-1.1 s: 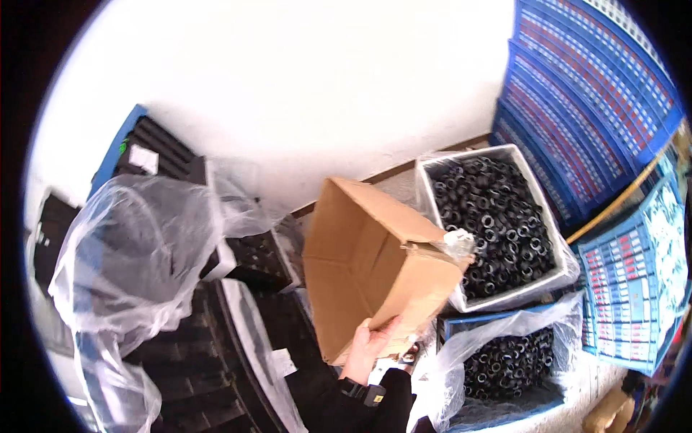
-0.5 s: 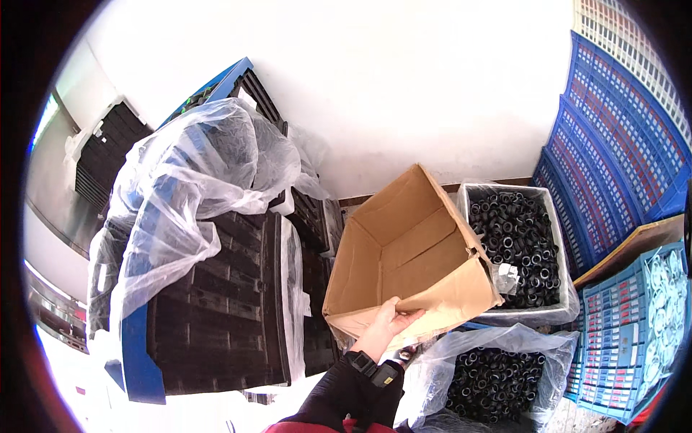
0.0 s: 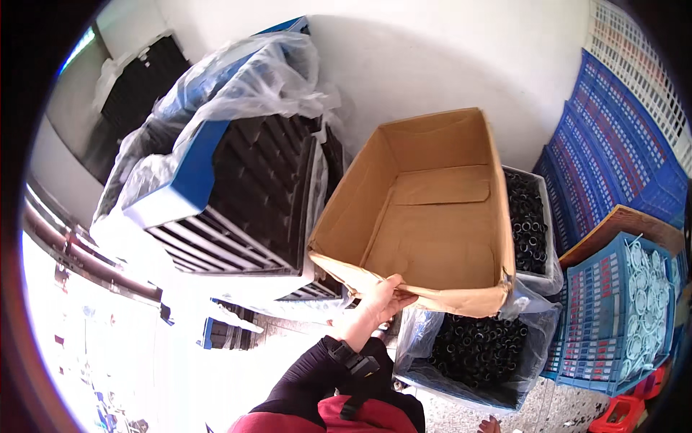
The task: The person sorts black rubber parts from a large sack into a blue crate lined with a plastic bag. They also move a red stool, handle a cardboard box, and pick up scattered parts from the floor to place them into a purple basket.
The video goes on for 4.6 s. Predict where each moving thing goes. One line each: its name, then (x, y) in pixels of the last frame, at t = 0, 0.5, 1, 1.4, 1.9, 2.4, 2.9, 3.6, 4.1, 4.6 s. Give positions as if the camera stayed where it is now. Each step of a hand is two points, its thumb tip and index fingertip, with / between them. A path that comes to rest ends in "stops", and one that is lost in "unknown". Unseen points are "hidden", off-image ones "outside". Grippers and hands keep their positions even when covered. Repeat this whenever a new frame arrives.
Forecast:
brown cardboard box: (419, 211) (381, 329) (314, 432) outside outside outside (141, 411) (124, 318) (155, 305) (122, 343)
left hand: (397, 278)/(406, 283) (369, 371)/(369, 360) (340, 418)/(320, 388) outside/(257, 432) outside outside outside (125, 373)/(127, 371) (140, 342)/(137, 337) (157, 341)/(160, 338)
right hand: (489, 423)/(489, 416) (522, 399)/(527, 382) outside/(433, 432) outside outside outside (186, 423)/(189, 423) (158, 345)/(160, 345) (172, 350)/(180, 343) (264, 392)/(268, 388)

